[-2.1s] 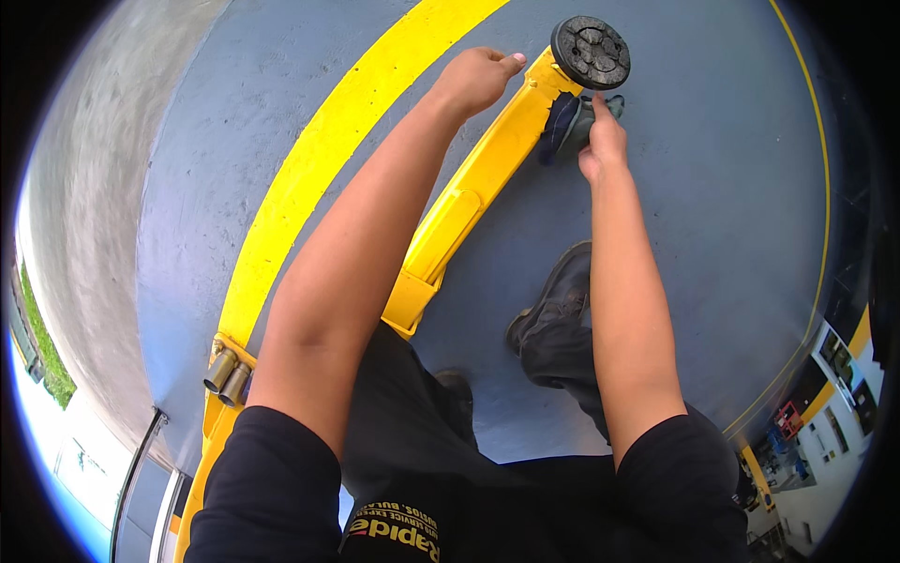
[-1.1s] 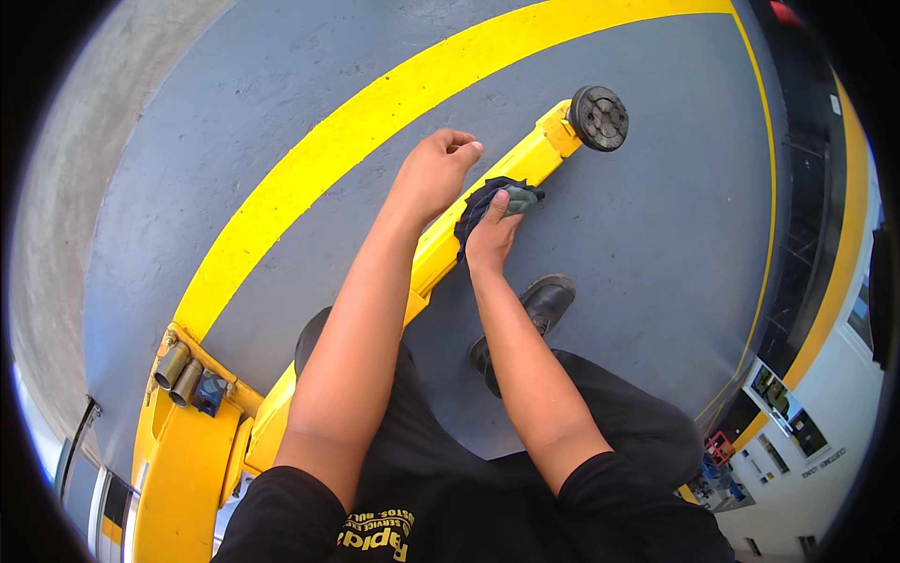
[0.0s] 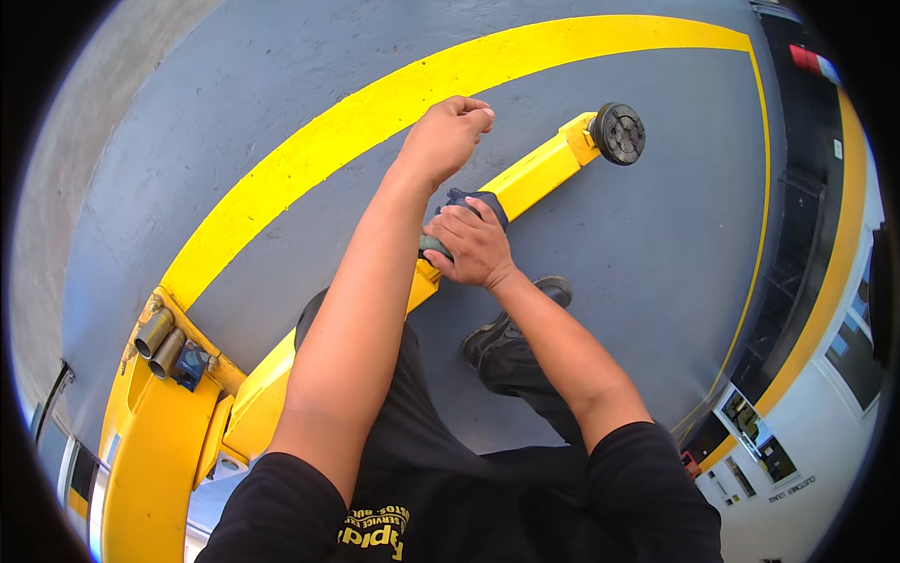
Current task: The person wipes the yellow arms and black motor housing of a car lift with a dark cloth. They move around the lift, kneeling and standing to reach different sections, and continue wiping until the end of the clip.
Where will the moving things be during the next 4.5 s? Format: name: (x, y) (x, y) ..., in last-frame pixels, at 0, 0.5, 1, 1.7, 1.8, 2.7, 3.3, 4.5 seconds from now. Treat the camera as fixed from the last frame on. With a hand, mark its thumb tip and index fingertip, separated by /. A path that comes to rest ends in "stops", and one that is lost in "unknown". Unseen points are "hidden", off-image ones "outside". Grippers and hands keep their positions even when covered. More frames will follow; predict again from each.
dark cleaning cloth: (467, 215) (546, 150) (588, 192) (571, 180) (589, 195) (578, 144) (591, 120) (601, 168)
left hand: (489, 112)/(482, 111) (485, 108)/(481, 107) (496, 120)/(489, 118) (496, 125)/(487, 122) (494, 122)/(487, 119) (503, 124)/(495, 123) (486, 112)/(478, 114) (507, 132)/(496, 130)
right hand: (431, 248)/(436, 230) (537, 162)/(554, 135) (619, 178)/(598, 170) (596, 153)/(590, 167) (615, 177)/(600, 181) (536, 128)/(570, 126) (549, 121)/(561, 118) (600, 153)/(601, 147)

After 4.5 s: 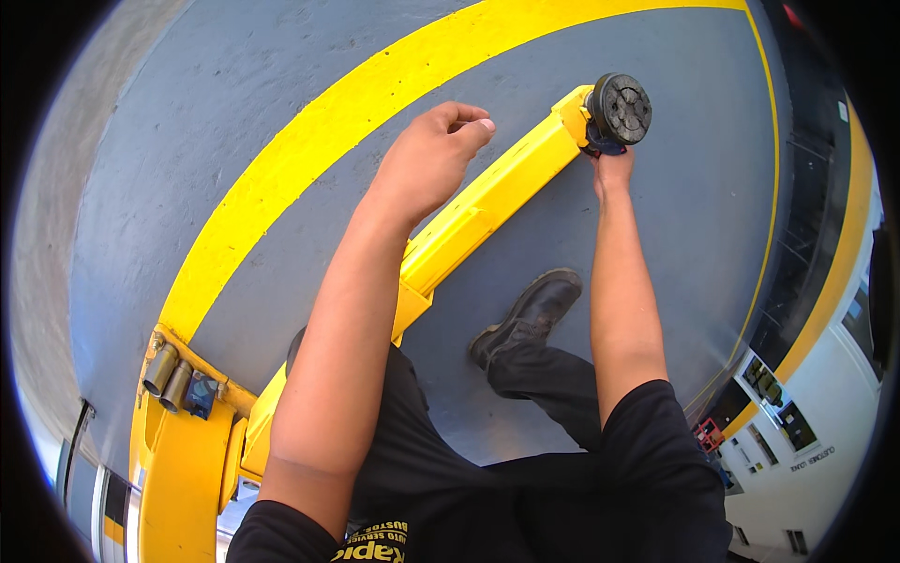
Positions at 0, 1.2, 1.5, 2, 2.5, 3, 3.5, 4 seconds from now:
dark cleaning cloth: (603, 144) (606, 41) (541, 109) (517, 132) (404, 259) (433, 306) (604, 422) (728, 467)
yellow telescopic lift arm with round pad: (475, 214) (475, 214) (475, 214) (456, 237) (430, 242) (412, 297) (305, 454) (305, 454)
left hand: (486, 123)/(475, 120) (482, 117)/(474, 118) (493, 121)/(483, 117) (506, 130)/(495, 122) (490, 118)/(480, 114) (455, 99)/(451, 91) (500, 252)/(506, 234) (469, 233)/(466, 224)
right hand: (601, 128)/(601, 120) (605, 37)/(626, 43) (532, 127)/(558, 116) (504, 146)/(531, 147) (383, 280)/(405, 252) (438, 318)/(455, 292) (695, 453)/(669, 331) (825, 429)/(816, 414)

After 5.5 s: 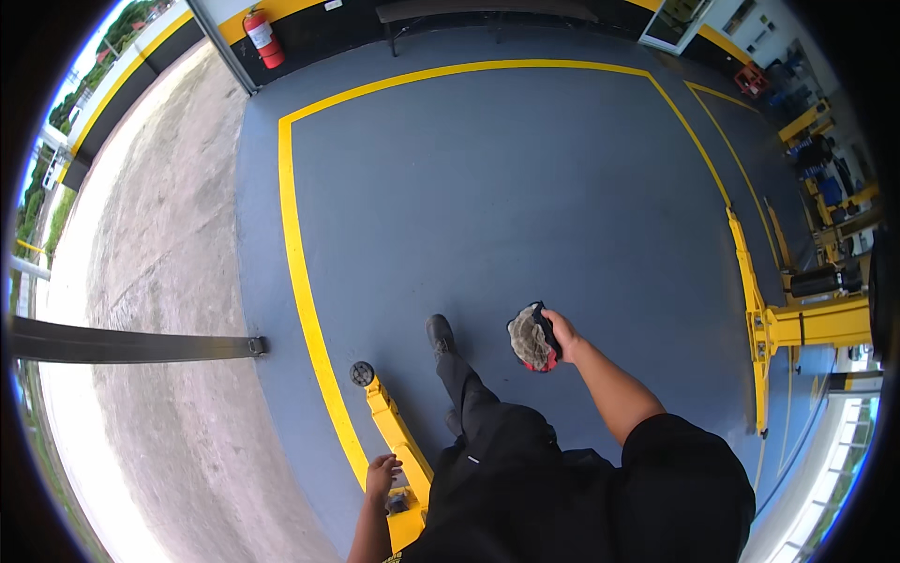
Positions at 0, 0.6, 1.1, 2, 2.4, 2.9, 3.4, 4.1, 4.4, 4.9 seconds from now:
dark cleaning cloth: (533, 338) (633, 348) (664, 327) (721, 285) (748, 251) (773, 250) (751, 263) (738, 256) (738, 252) (741, 275)
left hand: (392, 457)/(396, 454) (407, 364)/(403, 364) (490, 247)/(485, 250) (675, 150)/(671, 153) (720, 168)/(715, 171) (769, 195)/(765, 198) (758, 221)/(755, 223) (746, 259)/(743, 261) stops
right hand: (533, 312)/(515, 324) (653, 336)/(639, 337) (686, 323)/(668, 323) (731, 287)/(722, 283) (759, 257)/(748, 253) (781, 258)/(773, 254) (756, 265)/(749, 264) (739, 248)/(736, 260) (741, 248)/(735, 256) (744, 274)/(737, 280)

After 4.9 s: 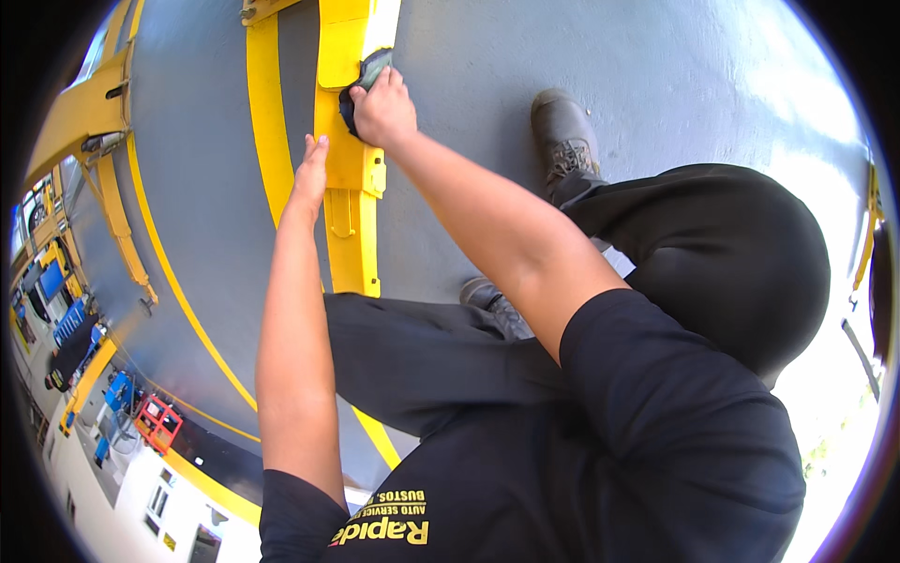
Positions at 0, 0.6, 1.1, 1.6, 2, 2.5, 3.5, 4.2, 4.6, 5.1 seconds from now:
dark cleaning cloth: (366, 84) (370, 143) (400, 33) (384, 152) (374, 142) (371, 142) (367, 142) (348, 147) (342, 55) (356, 11)
left hand: (324, 138)/(308, 141) (332, 134)/(311, 139) (323, 162)/(314, 155) (325, 150)/(332, 137) (324, 155)/(327, 143) (420, 125)/(422, 101) (304, 156)/(309, 146) (287, 150)/(292, 136) (304, 134)/(313, 123) (356, 181)/(365, 172)
right hand: (353, 87)/(389, 71) (356, 150)/(388, 136) (396, 32)/(419, 12) (365, 185)/(388, 149) (364, 138)/(381, 127) (399, 176)/(389, 168) (362, 197)/(353, 179) (338, 139)/(339, 131) (343, 74)/(341, 65) outside

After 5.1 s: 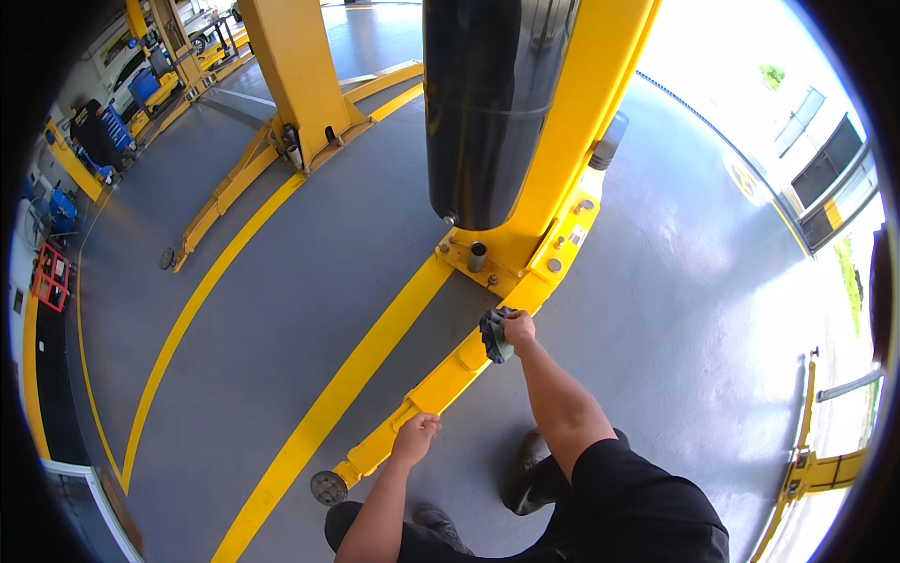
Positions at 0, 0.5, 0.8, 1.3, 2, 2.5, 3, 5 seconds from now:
dark cleaning cloth: (495, 334) (582, 329) (616, 1) outside (513, 138) (510, 90) (496, 173) (471, 24)
left hand: (433, 423)/(436, 421) (429, 525)/(436, 520) (299, 537)/(311, 530) (263, 531)/(282, 521) (235, 422)/(253, 424) (217, 362)/(240, 372) (217, 234)/(234, 258) (294, 171)/(311, 186)
right hand: (501, 321)/(511, 316) (610, 286)/(573, 279) outside/(634, 3) outside (536, 107)/(520, 127) (535, 89)/(522, 96) (500, 151)/(477, 173) (524, 10)/(493, 5)

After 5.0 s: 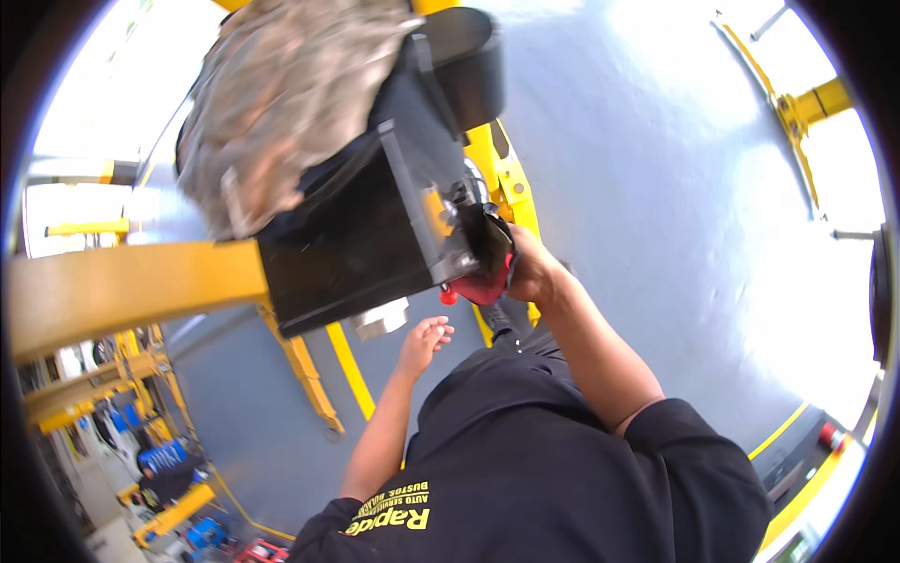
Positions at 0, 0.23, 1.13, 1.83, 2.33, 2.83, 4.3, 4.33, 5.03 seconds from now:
dark cleaning cloth: (488, 263) (528, 278) (429, 206) (422, 204) (402, 181) (492, 247) (430, 198) (434, 204) hidden
left hand: (439, 330)/(444, 323) (471, 325)/(478, 318) (446, 233)/(415, 212) (454, 205)/(392, 201) (418, 192)/(405, 176) (468, 235)/(485, 234) (431, 212)/(428, 184) (434, 218)/(428, 191) (447, 144)/(471, 152)
right hand: (479, 222)/(458, 225) (525, 221)/(507, 219) (592, 252)/(590, 250) (624, 272)/(623, 268) (630, 280)/(628, 279) (627, 312)/(626, 309) (554, 230)/(566, 243) (556, 233)/(565, 244) (548, 221)/(559, 232)

